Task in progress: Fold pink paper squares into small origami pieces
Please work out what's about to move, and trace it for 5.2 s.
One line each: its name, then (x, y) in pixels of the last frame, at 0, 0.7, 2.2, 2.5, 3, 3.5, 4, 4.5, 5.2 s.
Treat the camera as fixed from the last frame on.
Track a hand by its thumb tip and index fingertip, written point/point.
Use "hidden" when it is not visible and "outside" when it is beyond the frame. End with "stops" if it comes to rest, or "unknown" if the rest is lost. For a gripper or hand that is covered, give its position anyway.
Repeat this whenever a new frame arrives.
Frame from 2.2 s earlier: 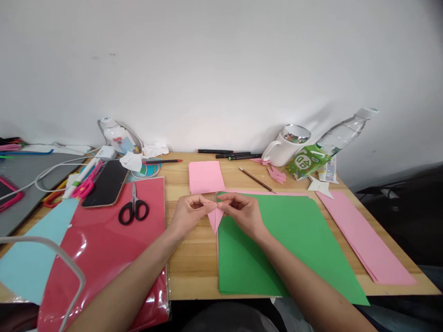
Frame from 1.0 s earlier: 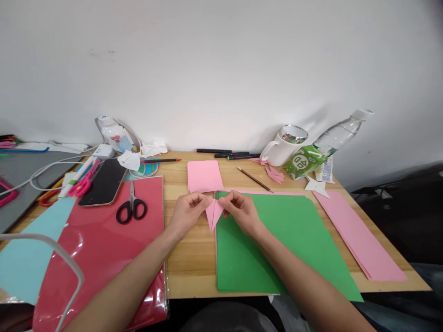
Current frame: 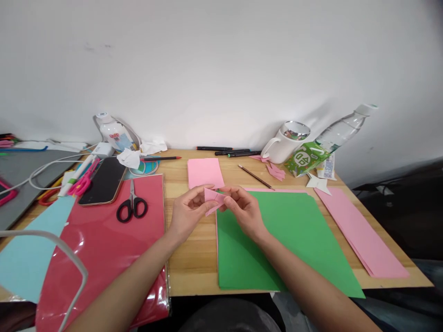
small folded pink origami paper: (214, 199) (217, 188) (208, 195) (207, 195) (209, 201) (208, 196) (206, 194) (208, 195) (209, 196)
left hand: (219, 200)/(215, 187) (213, 193)/(206, 179) (214, 198)/(210, 205) (214, 197)/(209, 203) (220, 202)/(211, 208) (215, 196)/(209, 204) (213, 198)/(209, 205) (215, 200)/(208, 208) (217, 205)/(210, 211)
right hand: (224, 198)/(221, 192) (230, 197)/(228, 195) (215, 204)/(212, 200) (216, 207)/(209, 199) (219, 205)/(213, 195) (216, 206)/(214, 201) (216, 205)/(212, 197) (220, 199)/(215, 203) (218, 206)/(216, 210)

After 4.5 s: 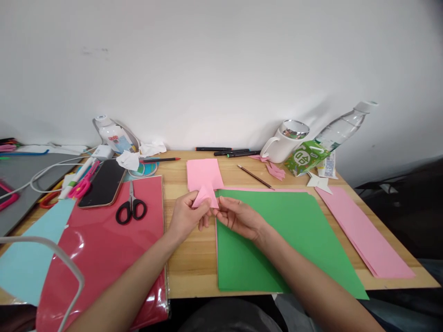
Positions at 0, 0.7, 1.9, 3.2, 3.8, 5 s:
small folded pink origami paper: (206, 196) (208, 197) (211, 205) (213, 203) (216, 196) (214, 200)
left hand: (214, 200)/(207, 209) (215, 206)/(208, 212) (217, 212)/(212, 218) (217, 212)/(215, 215) (228, 208)/(220, 217) (229, 209)/(224, 225)

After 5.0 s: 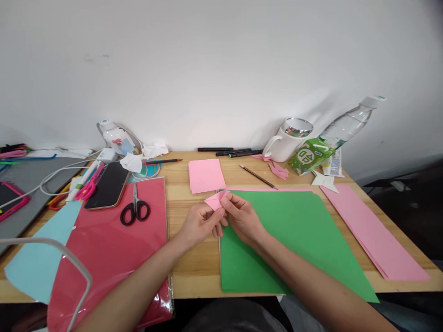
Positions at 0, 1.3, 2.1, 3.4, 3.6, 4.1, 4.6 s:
left hand: (231, 209)/(226, 225) (218, 199)/(212, 204) (219, 199)/(222, 205) (221, 203)/(221, 215) (220, 203)/(221, 214) stops
right hand: (221, 199)/(222, 207) (216, 203)/(219, 198) (220, 202)/(221, 201) (217, 206)/(219, 207) (217, 205)/(218, 206) (218, 200)/(219, 205) (218, 204)/(220, 203)

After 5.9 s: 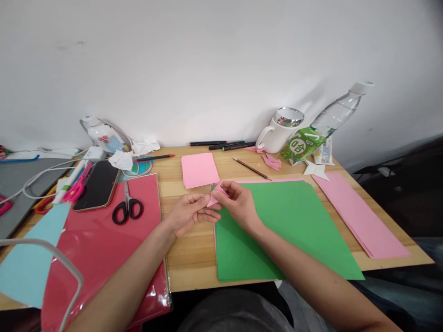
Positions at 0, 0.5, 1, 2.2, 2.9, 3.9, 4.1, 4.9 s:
small folded pink origami paper: (216, 195) (217, 193) (216, 193) (221, 196) (221, 198) (214, 191) (213, 193) (207, 192)
left hand: (215, 196)/(217, 204) (214, 201)/(213, 207) (215, 199)/(212, 206) (221, 203)/(214, 210) (220, 203)/(214, 209) (211, 195)/(210, 195) (218, 201)/(211, 195) (206, 196)/(206, 195)
right hand: (212, 193)/(215, 190) (211, 198)/(212, 187) (211, 201)/(210, 189) (210, 198)/(213, 190) (209, 202)/(213, 194) (215, 191)/(216, 180) (214, 193)/(217, 185) (210, 196)/(206, 194)

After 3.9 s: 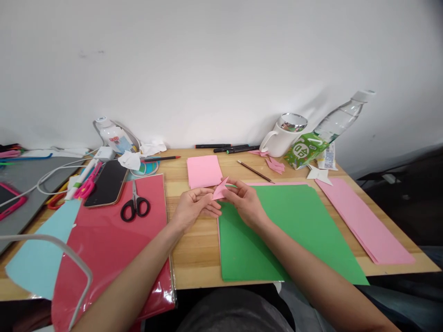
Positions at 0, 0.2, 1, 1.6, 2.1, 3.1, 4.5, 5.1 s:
left hand: (217, 194)/(216, 195) (224, 201)/(217, 195) (211, 195)/(212, 195) (212, 197)/(219, 197) (216, 192)/(214, 188) (219, 198)/(213, 190) (214, 197)/(218, 195) (219, 196)/(221, 198)
right hand: (221, 191)/(221, 181) (220, 193)/(222, 186) (216, 196)/(211, 194) (216, 193)/(215, 194) (221, 188)/(222, 185) (222, 190)/(227, 183) (217, 196)/(218, 192) (219, 195)/(220, 187)

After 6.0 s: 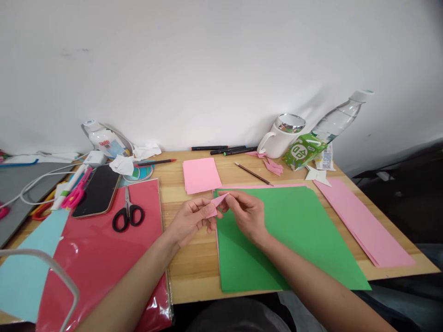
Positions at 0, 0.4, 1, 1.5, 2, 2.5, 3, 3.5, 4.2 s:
left hand: (219, 207)/(218, 212) (218, 203)/(219, 205) (213, 204)/(215, 203) (212, 203)/(214, 203) (211, 203)/(214, 203) (214, 204)/(216, 202) (215, 203)/(216, 204) (218, 204)/(218, 205) (217, 209)/(217, 207)
right hand: (226, 196)/(217, 198) (231, 190)/(223, 192) (220, 203)/(221, 198) (220, 202)/(220, 197) (221, 201)/(220, 198) (219, 204)/(218, 199) (218, 203)/(218, 204) (219, 200)/(220, 200) (215, 209)/(215, 204)

